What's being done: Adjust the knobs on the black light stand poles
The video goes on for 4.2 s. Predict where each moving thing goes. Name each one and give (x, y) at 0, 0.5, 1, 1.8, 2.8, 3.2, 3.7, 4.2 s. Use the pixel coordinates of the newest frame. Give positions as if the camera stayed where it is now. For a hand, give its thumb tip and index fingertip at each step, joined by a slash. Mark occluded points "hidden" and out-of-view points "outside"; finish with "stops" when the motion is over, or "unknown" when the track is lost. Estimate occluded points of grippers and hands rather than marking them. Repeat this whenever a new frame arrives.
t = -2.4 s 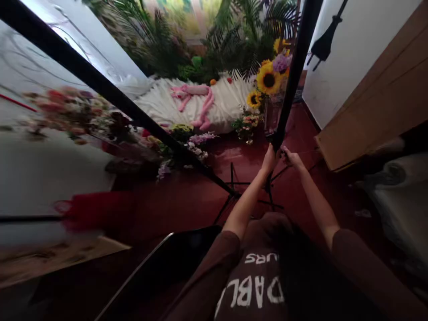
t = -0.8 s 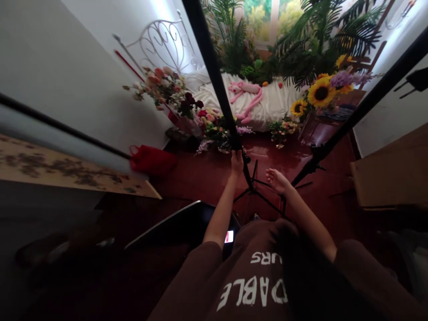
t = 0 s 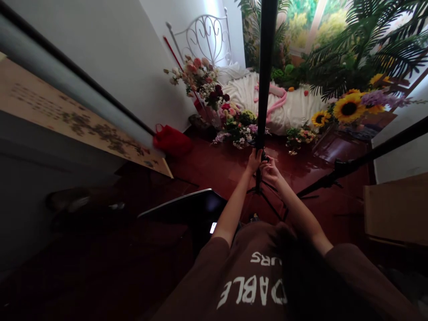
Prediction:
black light stand: (358, 162) (358, 162) (358, 162) (358, 162) (358, 162) (358, 162) (400, 133) (399, 134)
left hand: (261, 149)/(261, 150) (261, 149)/(261, 151) (262, 140)/(263, 142) (262, 125)/(265, 127) (281, 154)/(272, 143) (321, 173)/(321, 166) (335, 179)/(333, 175) (335, 179)/(335, 175)
right hand: (264, 157)/(267, 161) (264, 163)/(265, 165) (264, 162)/(268, 165) (268, 154)/(265, 167) (287, 174)/(288, 172) (328, 190)/(328, 190) (341, 180)/(336, 187) (345, 187)/(341, 182)

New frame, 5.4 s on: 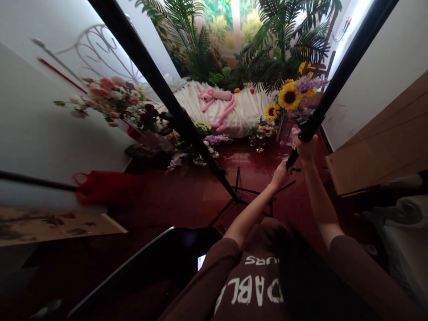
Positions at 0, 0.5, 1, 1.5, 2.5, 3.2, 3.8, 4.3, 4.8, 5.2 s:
black light stand: (177, 112) (177, 112) (177, 112) (177, 112) (177, 112) (177, 112) (182, 118) (182, 115) (186, 118) (181, 116)
black light stand: (324, 105) (320, 111) (316, 115) (316, 115) (314, 119) (304, 139) stops
left hand: (292, 166)/(290, 161) (292, 167)/(290, 161) (292, 166)/(290, 162) (292, 166)/(290, 162) (292, 166)/(290, 162) (223, 175)/(224, 174) (204, 161)/(215, 163) (205, 162)/(215, 162) (208, 159)/(213, 161) (199, 161)/(215, 162)
right hand: (292, 127)/(293, 138) (296, 155)/(301, 148) (296, 181)/(296, 175) (299, 166)/(303, 162) (299, 168)/(297, 172) (289, 181)/(284, 185) (228, 171)/(224, 180) (215, 171)/(223, 172) (191, 159)/(190, 132) (175, 135)/(161, 113)

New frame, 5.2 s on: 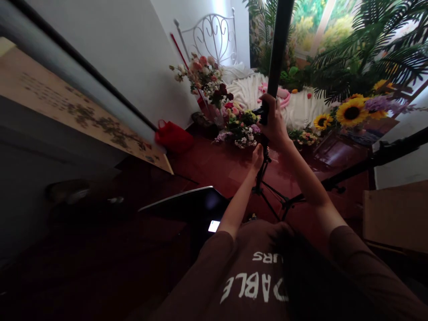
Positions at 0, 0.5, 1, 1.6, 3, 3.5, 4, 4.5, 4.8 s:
black light stand: (368, 163) (368, 163) (368, 163) (368, 163) (401, 143) (397, 143) (392, 146) (390, 148) (400, 152)
left hand: (259, 144)/(267, 150) (259, 142)/(263, 145) (258, 142)/(266, 149) (258, 141)/(267, 149) (333, 183)/(332, 177) (337, 183)/(336, 181) stops
right hand: (257, 116)/(259, 96) (258, 145)/(257, 129) (272, 164)/(269, 155) (268, 164)/(270, 158) (352, 187)/(336, 197) (344, 184)/(340, 194) (342, 190)/(342, 191) (355, 181)/(377, 167) (375, 143)/(394, 127)

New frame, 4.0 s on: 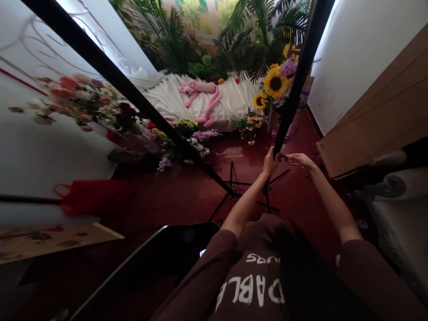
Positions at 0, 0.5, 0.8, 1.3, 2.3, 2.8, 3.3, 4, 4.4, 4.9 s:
black light stand: (292, 103) (291, 105) (292, 107) (289, 109) (290, 106) (291, 105) (278, 133) stops
right hand: (286, 157)/(287, 157) (282, 147)/(290, 127) (275, 107)/(278, 86) (272, 140)/(270, 134) (284, 152)/(284, 151) (283, 156)/(284, 155) (273, 173)/(274, 171) (219, 168)/(218, 172) (204, 163)/(208, 167) (190, 162)/(193, 154)

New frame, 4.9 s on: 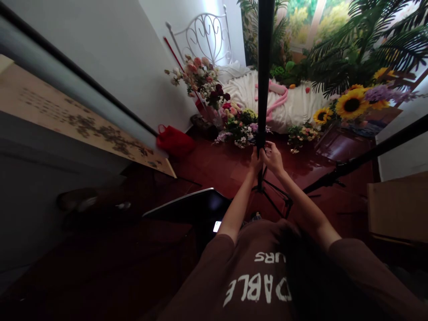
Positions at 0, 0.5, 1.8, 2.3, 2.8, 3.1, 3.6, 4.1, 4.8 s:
black light stand: (361, 160) (361, 160) (361, 160) (361, 160) (361, 160) (361, 160) (361, 160) (401, 135) (402, 136)
left hand: (263, 148)/(263, 145) (263, 147)/(263, 144) (263, 147)/(263, 146) (263, 147)/(263, 145) (259, 150)/(260, 148) (266, 172)/(262, 168) (320, 178)/(321, 173) (337, 179)/(334, 173) (344, 176)/(340, 172)
right hand: (261, 150)/(265, 145) (253, 140)/(256, 142) (267, 158)/(269, 152) (267, 159)/(270, 157) (271, 164)/(271, 161) (290, 183)/(288, 180) (340, 192)/(333, 191) (343, 183)/(339, 185) (339, 184)/(342, 186)

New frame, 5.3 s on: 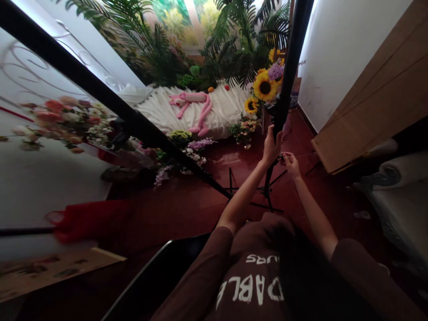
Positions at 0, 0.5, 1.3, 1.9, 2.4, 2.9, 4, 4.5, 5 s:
black light stand: (137, 123) (137, 123) (137, 123) (137, 123) (137, 123) (140, 127) (140, 129) (139, 128) (145, 135)
black light stand: (284, 103) (284, 104) (284, 104) (279, 113) stops
left hand: (281, 132)/(279, 126) (281, 133)/(279, 127) (281, 135)/(279, 128) (268, 151)/(269, 147) (181, 172)/(187, 171) (186, 164)/(196, 165) (193, 163)/(194, 161) unknown

